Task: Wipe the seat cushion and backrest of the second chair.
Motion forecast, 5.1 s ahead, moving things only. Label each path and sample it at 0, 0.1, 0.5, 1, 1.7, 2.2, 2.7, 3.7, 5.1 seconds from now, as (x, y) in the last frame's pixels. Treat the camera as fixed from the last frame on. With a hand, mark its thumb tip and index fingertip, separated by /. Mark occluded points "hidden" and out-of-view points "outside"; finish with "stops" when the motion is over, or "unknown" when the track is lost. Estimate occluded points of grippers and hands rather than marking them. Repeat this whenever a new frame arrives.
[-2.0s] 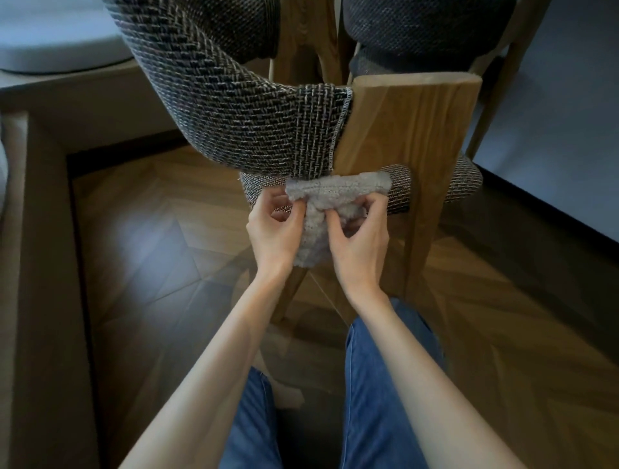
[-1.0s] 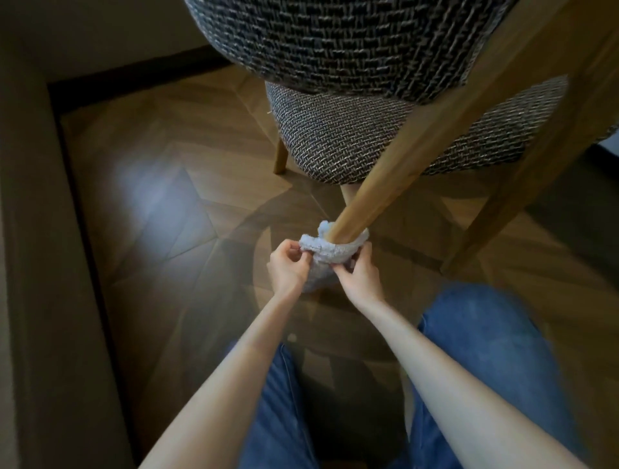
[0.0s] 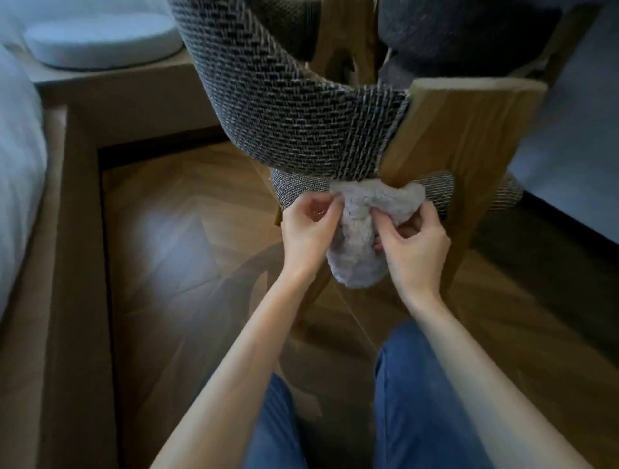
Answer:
light gray cleaning cloth: (360, 227) (370, 220) (367, 223) (340, 185) hidden outside outside outside (173, 58)
left hand: (337, 199)/(338, 202) (342, 190)/(342, 191) (341, 204)/(342, 201) (299, 159)/(294, 170) unknown
right hand: (375, 209)/(394, 192) (383, 193)/(405, 175) (386, 209)/(399, 195) (374, 170)/(374, 139) unknown

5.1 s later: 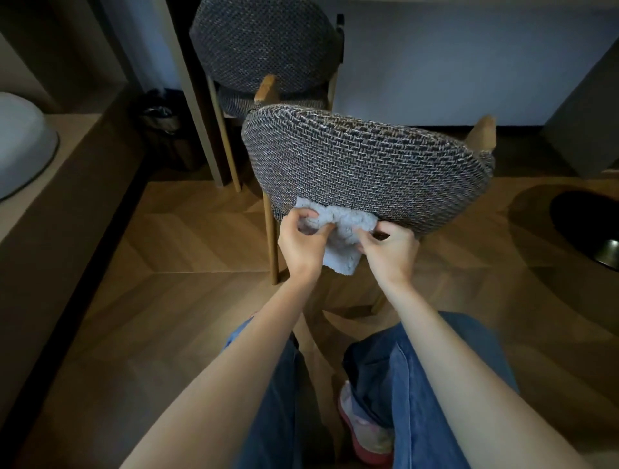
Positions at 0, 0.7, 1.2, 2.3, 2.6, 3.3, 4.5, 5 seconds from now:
light gray cleaning cloth: (341, 235) (318, 218) (267, 146) (254, 179) (256, 174) (259, 184) (427, 189) (388, 254)
left hand: (331, 222)/(316, 218) (307, 216)/(298, 211) (284, 144)/(264, 139) (250, 170)/(248, 173) (231, 149)/(233, 154) (239, 155)/(238, 151) (417, 194)/(400, 154) (379, 244)/(367, 229)
right hand: (358, 229)/(363, 238) (331, 225)/(341, 235) (303, 174)/(307, 194) (302, 198)/(295, 179) (301, 205)/(296, 181) (303, 199)/(298, 180) (446, 201)/(462, 180) (401, 258)/(409, 244)

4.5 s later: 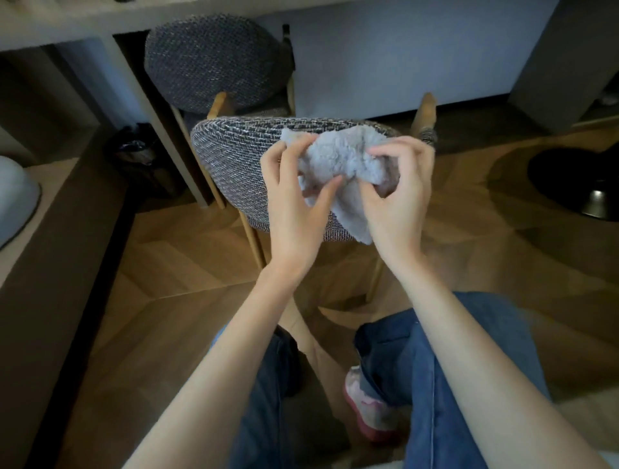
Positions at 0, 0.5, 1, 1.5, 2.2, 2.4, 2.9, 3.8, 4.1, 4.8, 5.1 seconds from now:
light gray cleaning cloth: (346, 169) (346, 237) (377, 187) (416, 171) (427, 172) (413, 200) (380, 222) (365, 203) (467, 194) (348, 226) (298, 179)
gray woven chair with wooden frame: (314, 184) (314, 184) (314, 184) (314, 184) (314, 184) (314, 184) (314, 184) (334, 167) (382, 164) (419, 177) (419, 177)
left hand: (337, 175)/(313, 142) (335, 229)/(323, 217) (364, 197)/(350, 182) (396, 199)/(397, 195) (413, 197)/(411, 196) (404, 214)/(400, 212) (306, 213)/(285, 204) (319, 142)/(270, 115) (459, 136)/(409, 102) (335, 202)/(329, 192) (283, 155)/(286, 150)
right hand: (369, 177)/(375, 155) (359, 239)/(362, 224) (390, 198)/(400, 179) (426, 183)/(438, 159) (436, 177)/(446, 161) (422, 199)/(429, 185) (416, 185)/(417, 165) (386, 145)/(399, 109) (494, 140)/(532, 97) (364, 177)/(378, 168) (313, 146)/(319, 139)

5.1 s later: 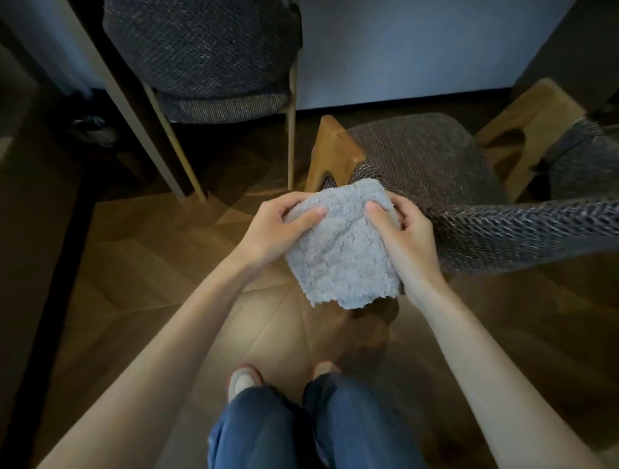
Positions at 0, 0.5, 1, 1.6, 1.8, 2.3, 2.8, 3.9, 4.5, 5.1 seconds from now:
light gray cleaning cloth: (343, 244) (338, 164) (338, 262) (396, 270) (402, 261) (431, 254) (457, 256) (375, 234) (359, 208) (351, 267)
left hand: (324, 209)/(328, 203) (308, 121)/(315, 120) (369, 181)/(390, 168) (386, 192)/(400, 180) (385, 193)/(400, 180) (385, 192)/(399, 179) (385, 192)/(400, 179) (352, 178)/(372, 164) (333, 153)/(347, 134) (322, 170)/(320, 130)
right hand: (367, 203)/(372, 190) (353, 127)/(358, 142) (359, 235)/(372, 247) (434, 273)/(430, 285) (443, 263)/(440, 281) (459, 263)/(480, 262) (493, 265)/(526, 266) (389, 232)/(394, 216) (340, 182)/(340, 166) (327, 258)/(329, 246)

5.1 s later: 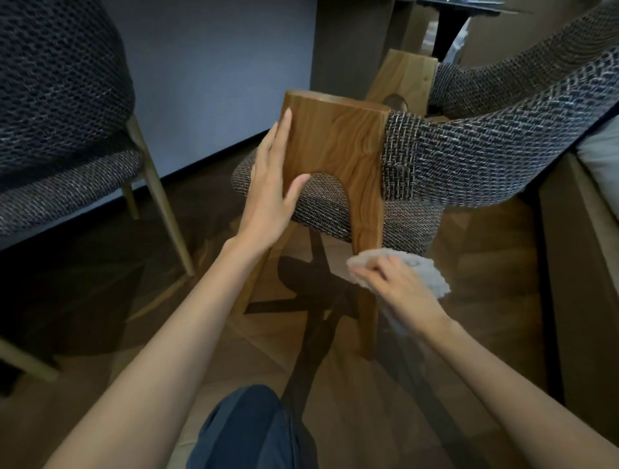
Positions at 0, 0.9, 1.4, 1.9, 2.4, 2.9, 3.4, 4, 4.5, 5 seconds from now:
light gray cleaning cloth: (404, 273) (337, 280) (340, 324) (361, 286) (365, 238) (364, 254) (367, 319) (369, 326) (367, 228) (338, 193)
left hand: (310, 170)/(285, 114) (322, 257)/(331, 251) (324, 259)/(340, 255) (310, 235)/(314, 229) (338, 197)/(327, 185) (352, 251)/(342, 236) (357, 313)/(357, 302) (366, 327)/(363, 318) (355, 222)/(341, 209) (322, 178)/(298, 154)
right hand: (363, 288)/(354, 271) (345, 281)/(351, 252) (360, 311)/(366, 312) (383, 254)/(385, 256) (393, 209)/(402, 204) (379, 257)/(389, 243) (376, 314)/(381, 300) (370, 321)/(371, 314) (381, 221)/(386, 217) (360, 193)/(365, 195)

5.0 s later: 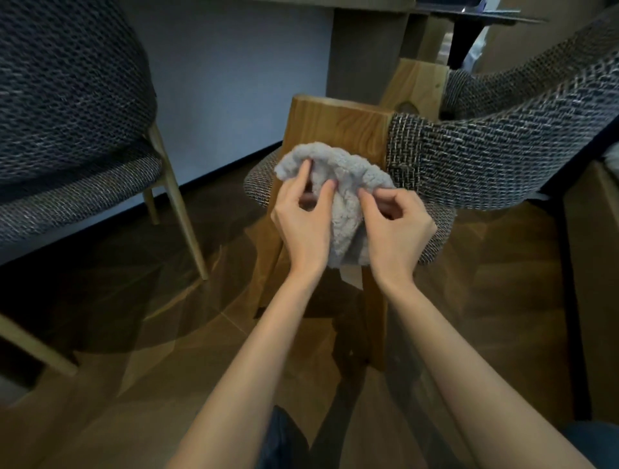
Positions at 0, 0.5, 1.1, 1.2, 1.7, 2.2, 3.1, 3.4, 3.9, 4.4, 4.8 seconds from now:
light gray cleaning cloth: (343, 193) (305, 172) (293, 206) (291, 210) (272, 253) (260, 290) (269, 240) (282, 189) (320, 96) (421, 90) (574, 79)
left hand: (328, 179)/(305, 156) (290, 158)/(279, 127) (273, 208)/(273, 194) (272, 213)/(272, 204) (262, 253)/(261, 240) (252, 292)/(252, 283) (261, 240)/(265, 240) (265, 188)/(269, 180) (295, 98)/(307, 95) (406, 101)/(413, 96) (559, 113)/(522, 95)
right hand: (365, 193)/(370, 196) (320, 170)/(319, 154) (291, 212)/(304, 203) (290, 215)/(303, 209) (282, 258)/(285, 248) (266, 294)/(266, 296) (279, 247)/(276, 248) (286, 199)/(288, 203) (316, 119)/(317, 113) (476, 53)/(487, 64) outside

